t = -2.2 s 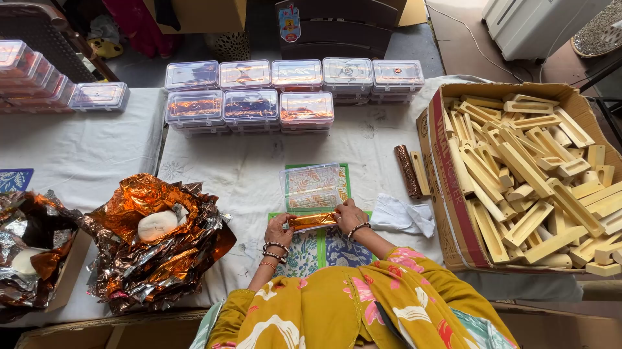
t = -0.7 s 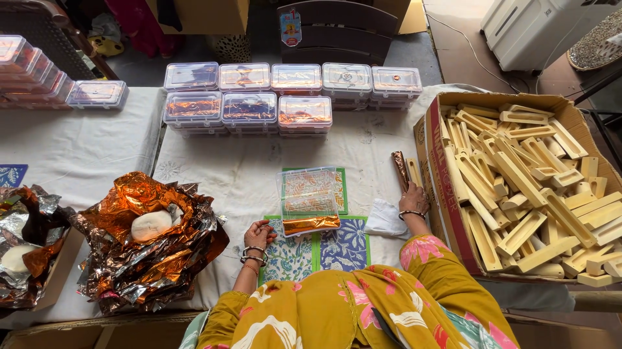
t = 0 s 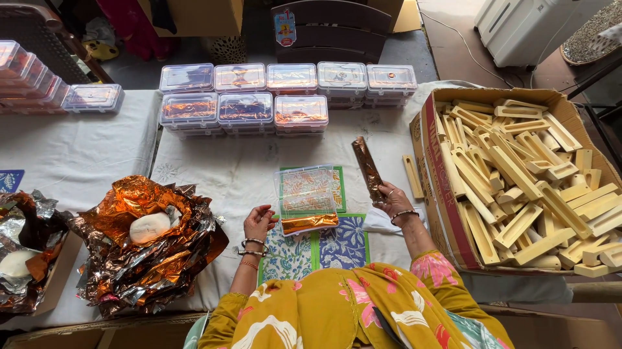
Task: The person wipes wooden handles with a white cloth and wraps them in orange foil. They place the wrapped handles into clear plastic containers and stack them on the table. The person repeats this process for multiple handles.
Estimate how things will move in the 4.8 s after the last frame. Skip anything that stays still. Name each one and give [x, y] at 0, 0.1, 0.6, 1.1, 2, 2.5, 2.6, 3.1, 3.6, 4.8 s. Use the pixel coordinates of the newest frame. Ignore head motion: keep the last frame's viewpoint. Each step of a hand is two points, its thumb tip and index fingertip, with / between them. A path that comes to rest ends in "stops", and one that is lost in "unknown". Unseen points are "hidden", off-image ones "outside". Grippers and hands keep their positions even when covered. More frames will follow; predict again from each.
dark copper foil-wrapped handle: [368, 171] [358, 172] [325, 213] [309, 204] [307, 208] [306, 208] [307, 209] stops
left hand: [270, 211]/[270, 206] [279, 204]/[278, 196] [307, 216]/[309, 201] [290, 207]/[288, 200] [286, 225]/[278, 210] [285, 223]/[279, 209] [286, 224]/[279, 210] [285, 225]/[279, 210] [285, 225]/[280, 210] [276, 192]/[281, 184]
right hand: [381, 186]/[376, 181] [376, 189]/[367, 183] [353, 211]/[340, 207] [338, 205]/[331, 194] [332, 200]/[331, 196] [332, 198]/[332, 195] [332, 196]/[332, 195] [329, 208]/[332, 201] [327, 208]/[332, 205] [334, 181]/[325, 185]

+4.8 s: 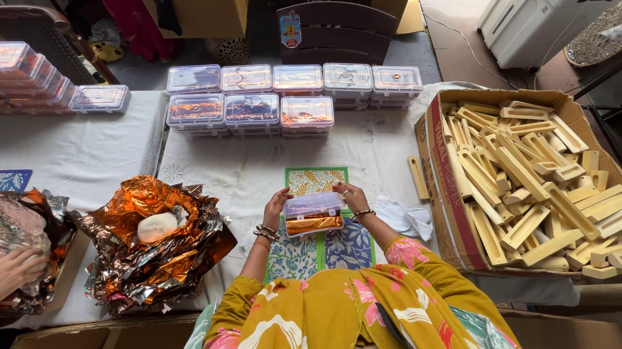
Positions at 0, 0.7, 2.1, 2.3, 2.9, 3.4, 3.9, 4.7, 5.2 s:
left hand: [284, 193]/[289, 185] [293, 223]/[281, 211] [285, 225]/[282, 218] [285, 226]/[283, 219] [285, 225]/[282, 218] stops
right hand: [342, 182]/[332, 186] [334, 216]/[340, 201] outside/[424, 336] [485, 333]/[449, 336] [433, 308]/[422, 309] [290, 148]/[290, 142] [312, 103]/[314, 90] [312, 105]/[317, 90] [319, 127]/[312, 105]

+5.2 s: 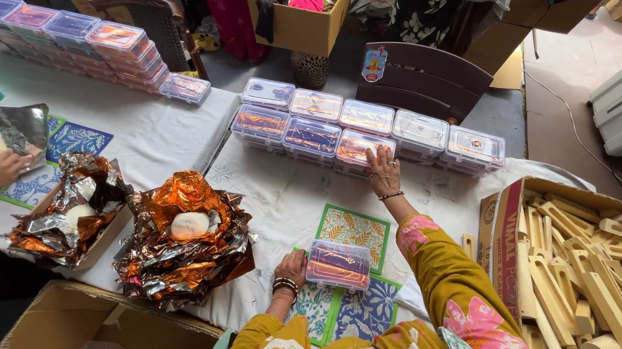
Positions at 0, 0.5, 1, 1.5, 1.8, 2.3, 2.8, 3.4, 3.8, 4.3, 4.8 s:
clear plastic container with hinged lid: [338, 265] [338, 265] [338, 265] [338, 265] [336, 261] [337, 259] [373, 231] [414, 217] [419, 191] [411, 177] [407, 177]
left hand: [305, 258]/[303, 251] [304, 260]/[303, 253] [303, 259]/[302, 253] [302, 255]/[301, 248] [298, 251]/[300, 249] [314, 260]/[309, 254] [343, 238]/[339, 224] [337, 281]/[333, 256] [336, 278]/[335, 256] stops
right hand: [369, 171]/[368, 148] [357, 178]/[358, 150] [352, 190]/[362, 167] [379, 282]/[388, 266] [368, 287]/[370, 276] [362, 279]/[362, 269] [402, 255]/[401, 244] [438, 234]/[438, 232] [442, 203]/[441, 204] [428, 188]/[428, 186] [406, 230]/[411, 225]

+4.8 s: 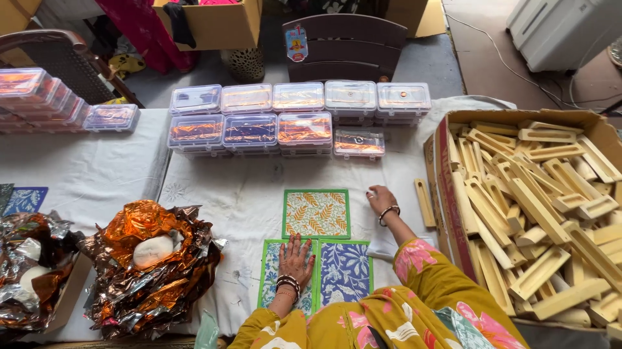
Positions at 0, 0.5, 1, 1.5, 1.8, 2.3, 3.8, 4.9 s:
white wiping cloth: [382, 251] [382, 251] [382, 251] [382, 251] [382, 251] [382, 251] [389, 247] [282, 274]
grooved wooden handle: hidden hidden hidden hidden [552, 188] [519, 200] [321, 269] [293, 233]
grooved wooden handle: hidden hidden hidden hidden hidden [512, 206] [317, 243] [317, 243]
left hand: [313, 255]/[309, 237] [305, 258]/[302, 240] [304, 257]/[303, 241] [304, 256]/[303, 240] [305, 256]/[303, 241] [304, 257]/[302, 241] [307, 275]/[305, 255] [281, 249]/[297, 247]
right hand: [367, 193]/[370, 188] [410, 249]/[403, 230] [521, 196]/[554, 180] [508, 210]/[531, 194] [551, 198]/[554, 198] [519, 216]/[538, 200] [385, 271]/[392, 254] [274, 282]/[272, 263]

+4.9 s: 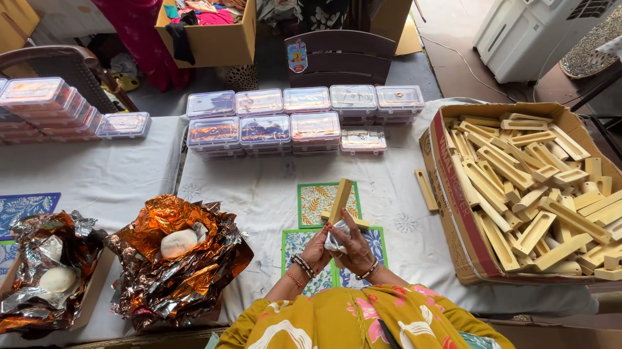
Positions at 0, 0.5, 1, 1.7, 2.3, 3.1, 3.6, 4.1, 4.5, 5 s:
white wiping cloth: [337, 238] [333, 219] [378, 176] [411, 197] [402, 229] [365, 211] [350, 217] [368, 202] [372, 198] [359, 208]
grooved wooden handle: [339, 205] [350, 182] [350, 189] [338, 202] [316, 199] stops
grooved wooden handle: [354, 222] [354, 222] [354, 222] [354, 222] [352, 221] [353, 231] [356, 202] [348, 219] [358, 224] [350, 209]
left hand: [324, 224]/[337, 223] [337, 210]/[342, 210] [343, 212]/[349, 208] [332, 216]/[329, 213] [337, 222]/[343, 207] [351, 228]/[353, 234] [348, 232]/[342, 211] [337, 218]/[343, 229] [345, 222]/[353, 227] [345, 232]/[346, 217]
right hand: [328, 249]/[330, 227] [335, 218]/[329, 208] [394, 166]/[378, 168] [422, 185]/[409, 190] [389, 240]/[394, 224] [367, 204]/[367, 208] [348, 204]/[350, 206] [368, 200]/[366, 199] [376, 193]/[374, 200] [346, 211]/[354, 199]

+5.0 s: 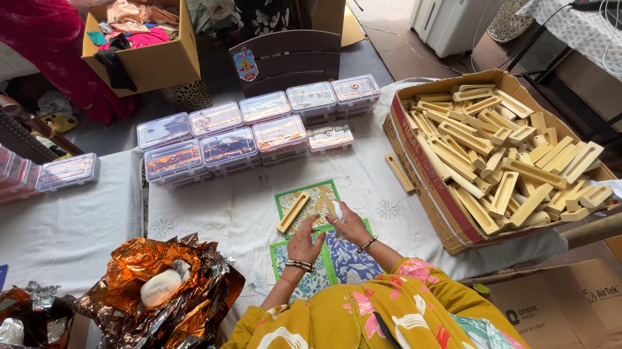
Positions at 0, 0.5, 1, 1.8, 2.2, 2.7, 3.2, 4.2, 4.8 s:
white wiping cloth: [337, 209] [334, 235] [345, 199] [342, 205] [343, 205] [326, 217] [319, 228] [325, 237] [314, 229]
grooved wooden handle: [328, 213] [315, 241] [312, 216] [313, 206] [338, 225] [314, 210] [327, 219] [317, 243] [334, 219]
left hand: [328, 237]/[326, 221] [313, 249]/[304, 217] [310, 232]/[300, 234] [315, 223]/[303, 223] [341, 241]/[329, 231] [326, 236]/[316, 222] [322, 238]/[312, 238] [321, 254]/[318, 231] [327, 247]/[323, 235]
right hand: [325, 216]/[330, 202] [330, 250]/[334, 238] [335, 210]/[342, 201] [352, 189]/[341, 193] [345, 188]/[345, 185] [319, 218]/[319, 204] [313, 226]/[315, 219] [323, 252]/[327, 245] [308, 232]/[310, 223]

